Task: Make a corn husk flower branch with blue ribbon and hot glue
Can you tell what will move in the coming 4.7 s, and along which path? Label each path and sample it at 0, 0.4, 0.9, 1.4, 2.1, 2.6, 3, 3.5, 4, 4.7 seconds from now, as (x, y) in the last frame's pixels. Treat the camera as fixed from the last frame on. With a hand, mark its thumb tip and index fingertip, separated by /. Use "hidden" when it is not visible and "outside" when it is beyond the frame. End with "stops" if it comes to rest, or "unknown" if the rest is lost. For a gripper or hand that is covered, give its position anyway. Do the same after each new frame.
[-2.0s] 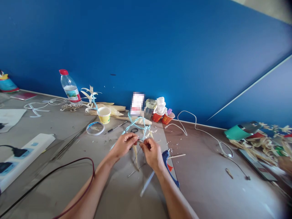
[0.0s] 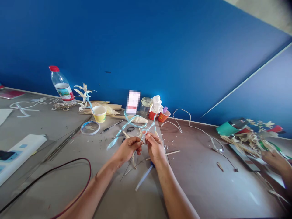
corn husk flower branch with blue-wrapped wire stem: (150, 128) (151, 129) (156, 127) (152, 128) (153, 123) (151, 123) (142, 125) (141, 128) (141, 128) (144, 128)
left hand: (143, 143)/(142, 146) (143, 143)/(144, 147) (132, 139)/(134, 139) (142, 144)/(143, 145) (143, 142)/(141, 146) (143, 142)/(143, 145) (139, 137)/(140, 136) (137, 136)/(137, 136) (138, 137)/(137, 139) (137, 136)/(137, 136)
right hand: (148, 134)/(144, 135) (147, 135)/(145, 136) (149, 134)/(147, 134) (146, 135)/(144, 134) (148, 134)/(146, 130) (153, 134)/(151, 133) (146, 137)/(145, 136) (142, 139)/(141, 137) (142, 139)/(141, 143) (142, 138)/(142, 142)

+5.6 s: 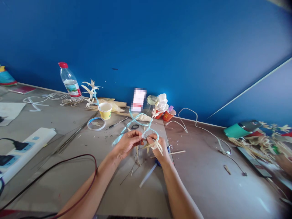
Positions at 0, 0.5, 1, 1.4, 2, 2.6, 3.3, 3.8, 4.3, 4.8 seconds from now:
corn husk flower branch with blue-wrapped wire stem: (149, 129) (148, 130) (149, 130) (151, 133) (154, 131) (156, 133) (146, 124) (141, 123) (149, 126) (142, 122)
left hand: (144, 137)/(143, 137) (144, 137)/(142, 137) (144, 137)/(142, 137) (145, 139)/(144, 139) (145, 139)/(148, 136) (148, 140)/(146, 146) (141, 133)/(139, 137) (141, 132)/(140, 132) (145, 138)/(146, 139) (139, 131)/(140, 132)
right hand: (148, 138)/(147, 142) (148, 138)/(148, 143) (147, 137)/(147, 141) (145, 138)/(143, 140) (148, 136)/(147, 140) (148, 139)/(147, 140) (153, 133)/(150, 130) (151, 134)/(149, 133) (149, 136)/(147, 138) (151, 133)/(149, 133)

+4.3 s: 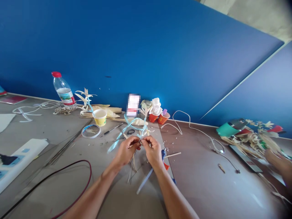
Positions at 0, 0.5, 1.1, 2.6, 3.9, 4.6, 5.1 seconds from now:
corn husk flower branch with blue-wrapped wire stem: (143, 130) (136, 127) (142, 131) (143, 134) (136, 133) (120, 134) (118, 133)
left hand: (140, 143)/(141, 144) (134, 136)/(134, 137) (139, 140)/(137, 137) (136, 141)/(136, 143) (133, 138)/(133, 140) (122, 130)/(124, 130) (116, 128)/(117, 128)
right hand: (143, 141)/(142, 142) (146, 137)/(144, 138) (142, 140)/(140, 138) (148, 138)/(145, 139) (142, 148)/(139, 147) (151, 136)/(148, 136) (126, 155)/(126, 153)

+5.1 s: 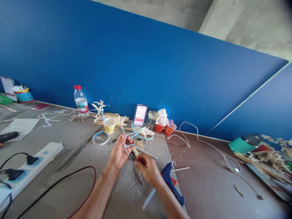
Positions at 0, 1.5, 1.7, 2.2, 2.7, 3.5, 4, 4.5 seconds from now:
corn husk flower branch with blue-wrapped wire stem: (127, 141) (117, 95) (114, 90) (117, 93) (124, 113) (106, 137) (104, 129) (104, 128)
long corn husk strip: (139, 173) (139, 173) (139, 173) (139, 173) (139, 173) (138, 161) (144, 160) hidden
left hand: (126, 136)/(127, 136) (117, 137)/(118, 140) (116, 137)/(116, 137) (111, 137)/(110, 134) (119, 133)/(122, 131) (122, 135)/(122, 136) (124, 135)/(124, 136) (124, 135)/(122, 134)
right hand: (134, 164)/(134, 162) (116, 110)/(115, 113) (115, 107)/(115, 110) (118, 112)/(118, 115) (126, 132)/(126, 135) (134, 145)/(135, 145) (136, 145)/(134, 147) (135, 145)/(135, 140)

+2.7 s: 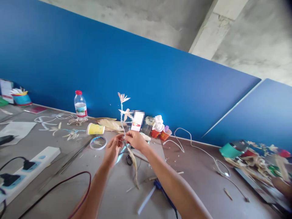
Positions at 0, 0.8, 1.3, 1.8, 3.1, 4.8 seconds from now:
corn husk flower branch with blue-wrapped wire stem: (123, 119) (105, 141) (104, 134) (104, 133) (99, 138) hidden
black-handled scissors: (130, 158) (130, 158) (130, 158) (130, 158) (131, 148) (144, 134)
long corn husk strip: (135, 165) (134, 166) (141, 165) hidden hidden (147, 150)
left hand: (118, 138)/(121, 136) (121, 139)/(121, 141) (123, 140)/(122, 141) (122, 139)/(120, 139) (120, 138)/(117, 142) unknown
right hand: (124, 136)/(125, 139) (131, 149)/(132, 150) (133, 150)/(131, 151) (132, 149)/(132, 145) (134, 150)/(131, 146) (149, 135)/(149, 140)

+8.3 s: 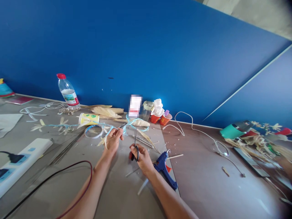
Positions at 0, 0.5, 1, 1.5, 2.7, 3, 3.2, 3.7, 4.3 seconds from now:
corn husk flower branch with blue-wrapped wire stem: (105, 129) (105, 129) (104, 128) (102, 128) (120, 126) (122, 127) stops
left hand: (123, 129)/(122, 132) (123, 129)/(122, 132) (123, 129)/(121, 132) (120, 128)/(120, 130) (130, 136)/(131, 134) (128, 132)/(131, 134) (128, 132)/(129, 133) (127, 132)/(127, 135) (127, 133)/(126, 133)
right hand: (132, 146)/(130, 151) (132, 147)/(131, 153) (131, 148)/(132, 152) (133, 147)/(133, 143) (136, 146)/(135, 142) (132, 148)/(128, 154) (131, 149)/(127, 153) (129, 151)/(128, 158) (129, 150)/(125, 155)

